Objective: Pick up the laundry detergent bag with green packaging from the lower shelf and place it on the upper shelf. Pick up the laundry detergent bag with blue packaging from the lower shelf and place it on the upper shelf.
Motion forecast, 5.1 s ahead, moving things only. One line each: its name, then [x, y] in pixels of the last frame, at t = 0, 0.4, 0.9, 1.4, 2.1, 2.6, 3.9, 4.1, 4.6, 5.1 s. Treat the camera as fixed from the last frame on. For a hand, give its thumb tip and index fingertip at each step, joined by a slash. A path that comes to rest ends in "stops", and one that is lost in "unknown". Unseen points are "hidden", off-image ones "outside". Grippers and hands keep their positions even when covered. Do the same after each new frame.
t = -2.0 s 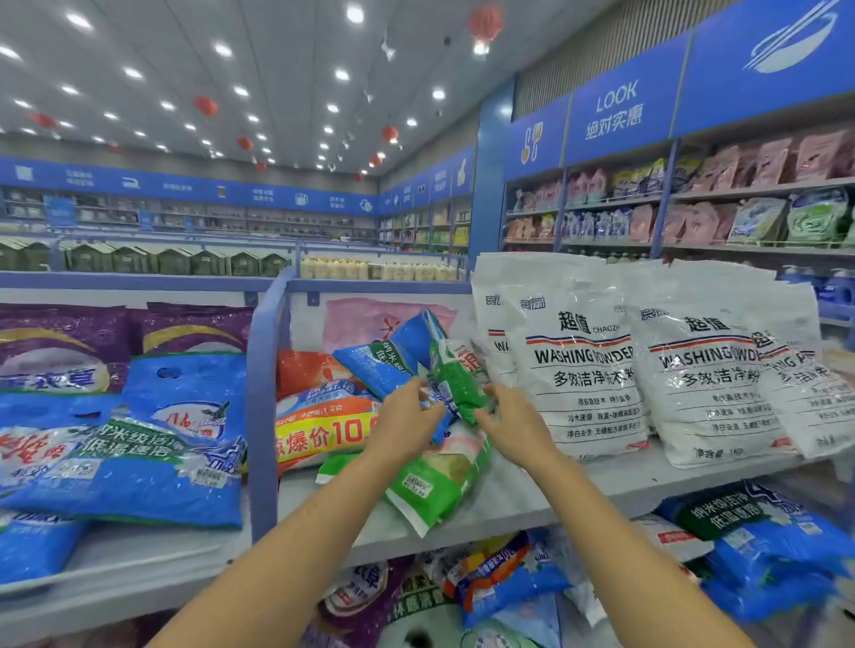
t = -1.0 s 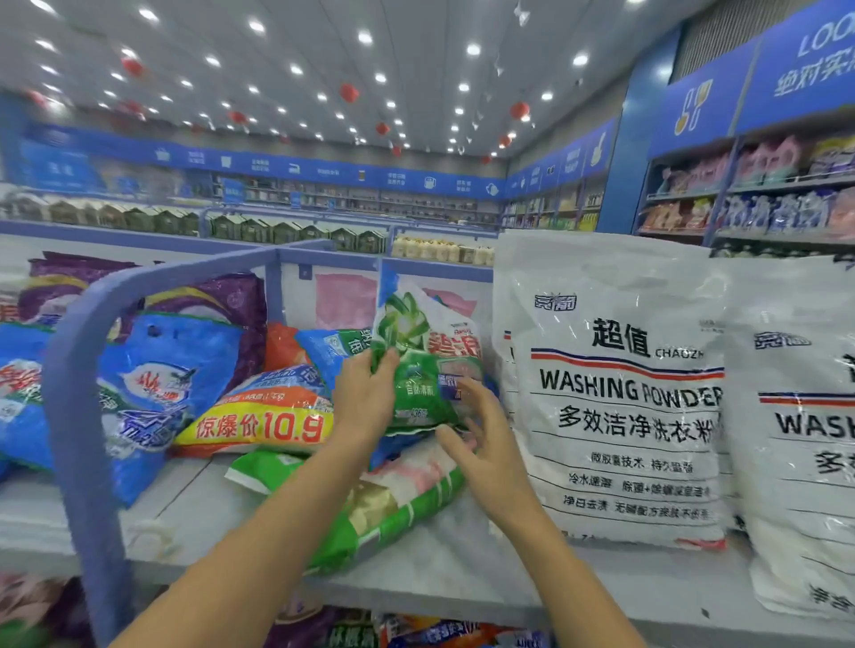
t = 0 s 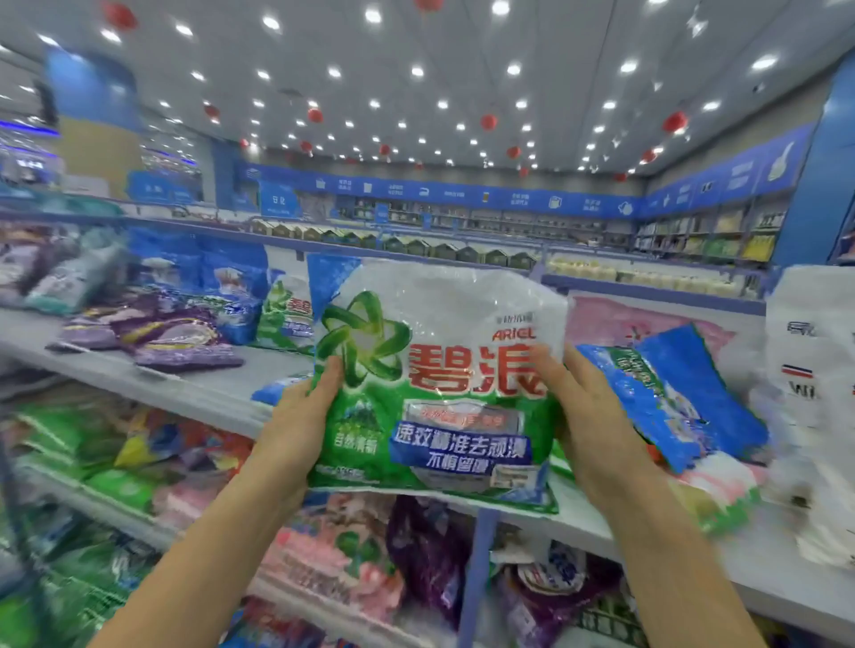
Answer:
green and white Ariel detergent bag: [438, 385] [212, 398] [214, 375] [259, 303] [287, 324] [291, 328] [285, 322] stops
left hand: [343, 342]/[362, 370] [99, 354]/[152, 390] [151, 343]/[188, 363] [221, 273]/[229, 298] [255, 292]/[256, 307] [259, 337]/[263, 329] [258, 300]/[260, 310] [256, 299]/[260, 307] [267, 287]/[280, 274] [331, 390]/[394, 381]
right hand: [527, 351]/[499, 340] [296, 319]/[283, 330] [274, 287]/[256, 310] [312, 260]/[303, 272] [328, 297]/[334, 302] [306, 320]/[322, 328] [325, 303]/[325, 310] [317, 302]/[335, 300] [294, 293]/[314, 272] [419, 410]/[459, 383]

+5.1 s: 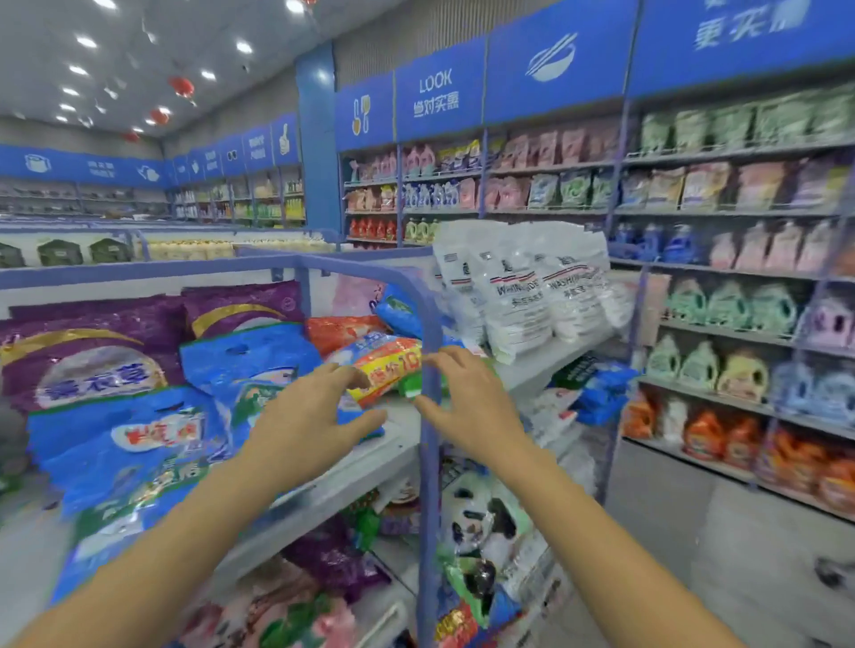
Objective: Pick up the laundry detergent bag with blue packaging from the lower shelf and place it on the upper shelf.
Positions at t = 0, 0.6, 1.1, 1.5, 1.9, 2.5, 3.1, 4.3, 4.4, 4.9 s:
blue Diao detergent bag: [401, 314] [401, 314] [422, 320] [433, 320] [454, 298] [488, 256] [388, 335] outside outside hidden
left hand: [410, 410]/[387, 384] [484, 336]/[452, 320] [416, 297]/[382, 319] [415, 300]/[418, 295] [465, 272]/[474, 263] [515, 312]/[491, 307] [422, 420]/[387, 417] unknown
right hand: [426, 391]/[432, 353] [549, 349]/[543, 327] [501, 325]/[496, 310] [475, 331]/[467, 320] [475, 298]/[459, 309] [509, 229]/[499, 236] [428, 231]/[418, 238] outside outside unknown

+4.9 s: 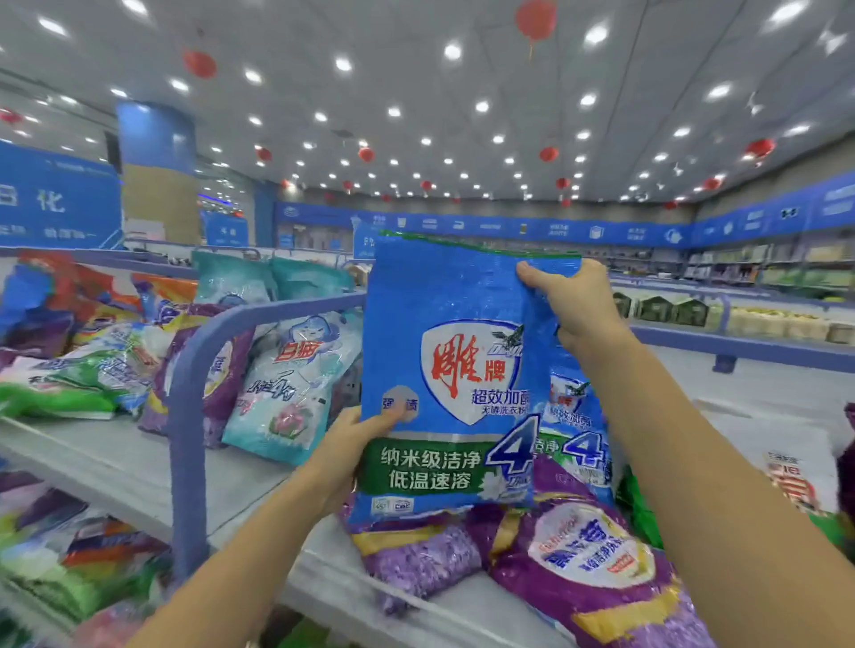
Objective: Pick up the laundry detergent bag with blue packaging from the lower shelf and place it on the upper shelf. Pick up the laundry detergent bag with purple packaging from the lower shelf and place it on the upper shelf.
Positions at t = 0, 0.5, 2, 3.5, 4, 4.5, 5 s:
blue Diao detergent bag: [457, 381] [379, 399] [424, 394] [418, 398] [417, 405] stops
purple Eichimoo detergent bag: [414, 554] [414, 554] [585, 446] [555, 444] [553, 381] [579, 351] [647, 436]
purple Eichimoo detergent bag: [588, 554] [588, 554] [588, 554] [588, 554] [588, 554] [588, 554] [786, 622]
left hand: [420, 405]/[418, 404] [323, 394]/[326, 401] [377, 377]/[382, 393] [480, 499]/[479, 460] [529, 427]/[516, 397] [543, 385]/[546, 385] [573, 465]/[575, 456]
right hand: [521, 264]/[563, 265] [490, 354]/[481, 376] [656, 438]/[646, 441] [622, 432]/[607, 433] [633, 374]/[613, 377] [823, 504]/[817, 520] [805, 618]/[835, 639]

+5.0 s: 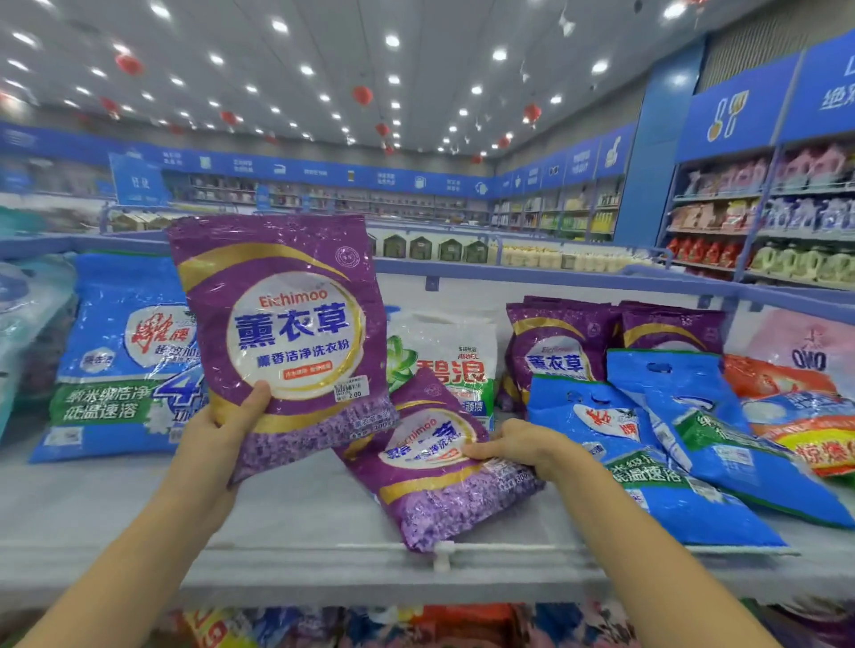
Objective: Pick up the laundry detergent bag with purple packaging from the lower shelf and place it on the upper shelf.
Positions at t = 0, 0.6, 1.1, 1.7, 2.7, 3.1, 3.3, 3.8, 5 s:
purple Eichimoo detergent bag: [287, 341] [254, 339] [284, 352] [317, 379] [383, 428] [318, 389] [320, 390] [362, 388] outside
purple Eichimoo detergent bag: [438, 457] [443, 407] [439, 439] [487, 460] stops
left hand: [265, 382]/[268, 374] [233, 382]/[237, 376] [258, 399]/[263, 386] [287, 413]/[294, 406] [340, 450]/[359, 437] [258, 442]/[307, 421] [241, 478]/[316, 429] [287, 523]/[350, 433] outside
right hand: [454, 451]/[475, 458] [462, 451]/[465, 416] [500, 399]/[464, 416] [492, 352]/[530, 328] [331, 271]/[350, 283] [445, 293]/[429, 308] [442, 278]/[413, 306] [456, 367]/[437, 386] outside

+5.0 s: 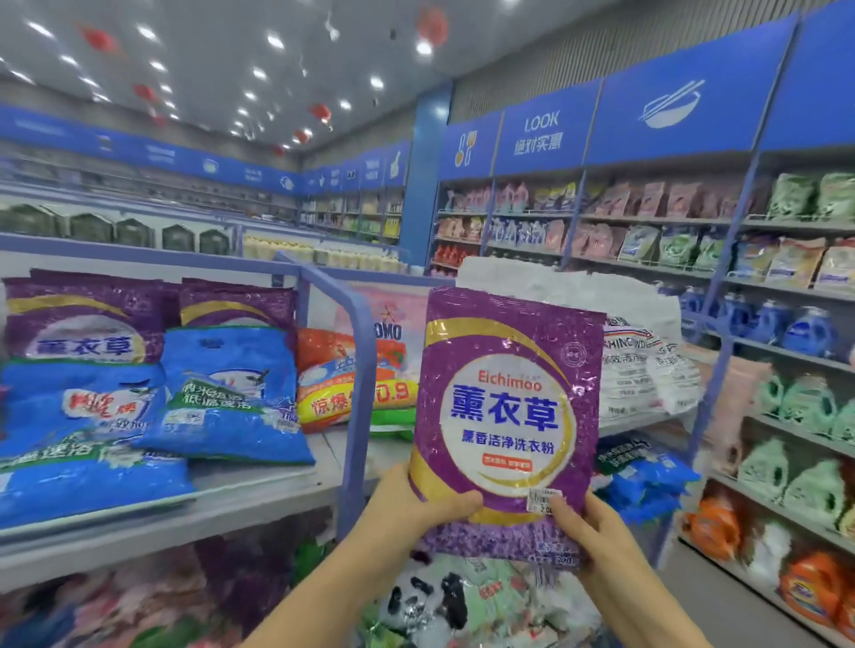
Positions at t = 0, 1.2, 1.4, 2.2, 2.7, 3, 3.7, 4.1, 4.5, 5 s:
purple Eichimoo detergent bag: [508, 425] [265, 283] [279, 288] [296, 307] [265, 361] [258, 368] [264, 374] stops
blue Diao detergent bag with handle slot: [227, 397] [227, 397] [237, 411] [135, 334] outside outside [5, 326] [22, 335] [35, 327] [77, 334]
left hand: [490, 506]/[465, 455] [113, 322]/[134, 352] [179, 366]/[160, 399] [113, 320]/[107, 308] outside outside outside outside outside outside/[26, 396]
right hand: [542, 514]/[518, 486] [233, 320]/[262, 316] [250, 316]/[275, 316] [302, 323]/[295, 326] [273, 360]/[282, 363] [258, 371]/[278, 357] [188, 303]/[213, 297] [131, 221]/[117, 236] [134, 215]/[127, 218] [172, 227]/[161, 232]

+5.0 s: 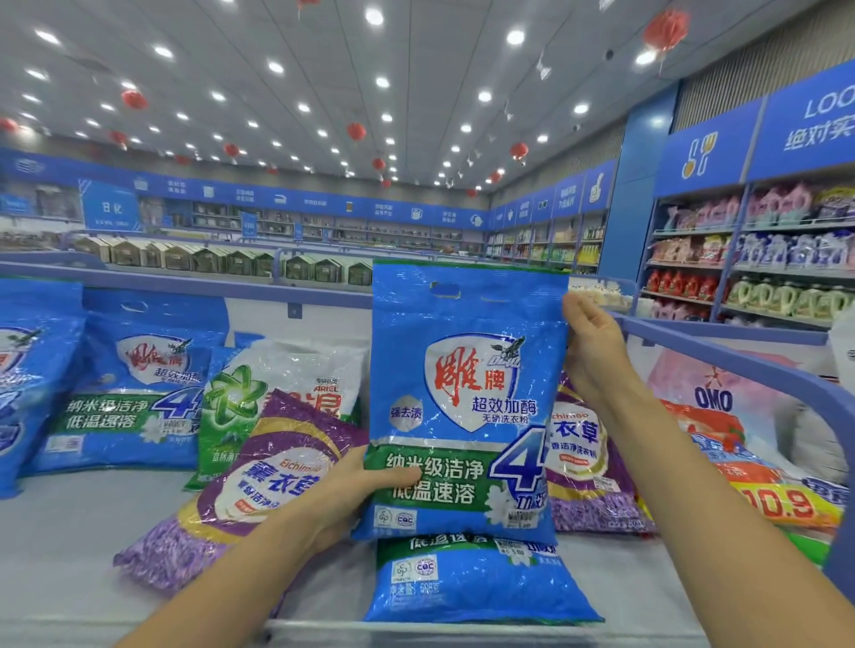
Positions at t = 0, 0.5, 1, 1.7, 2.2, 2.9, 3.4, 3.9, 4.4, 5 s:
blue Diao detergent bag with handle slot: [465, 401] [482, 404] [480, 400] [485, 401] [289, 378] outside [92, 385] [112, 398] [71, 401] [71, 401]
left hand: [431, 485]/[426, 459] [449, 503]/[445, 462] [453, 490]/[457, 461] [447, 490]/[440, 458] [253, 485]/[247, 455] outside [51, 418]/[50, 406] [64, 429]/[68, 407] [3, 395]/[6, 350] [195, 516]/[226, 476]
right hand: [558, 291]/[540, 296] [574, 315]/[576, 311] [429, 257]/[441, 268] [556, 415]/[536, 415] [378, 403]/[357, 421] outside [158, 406]/[141, 427] [164, 416]/[158, 425] [131, 395]/[164, 365] [340, 529]/[386, 493]

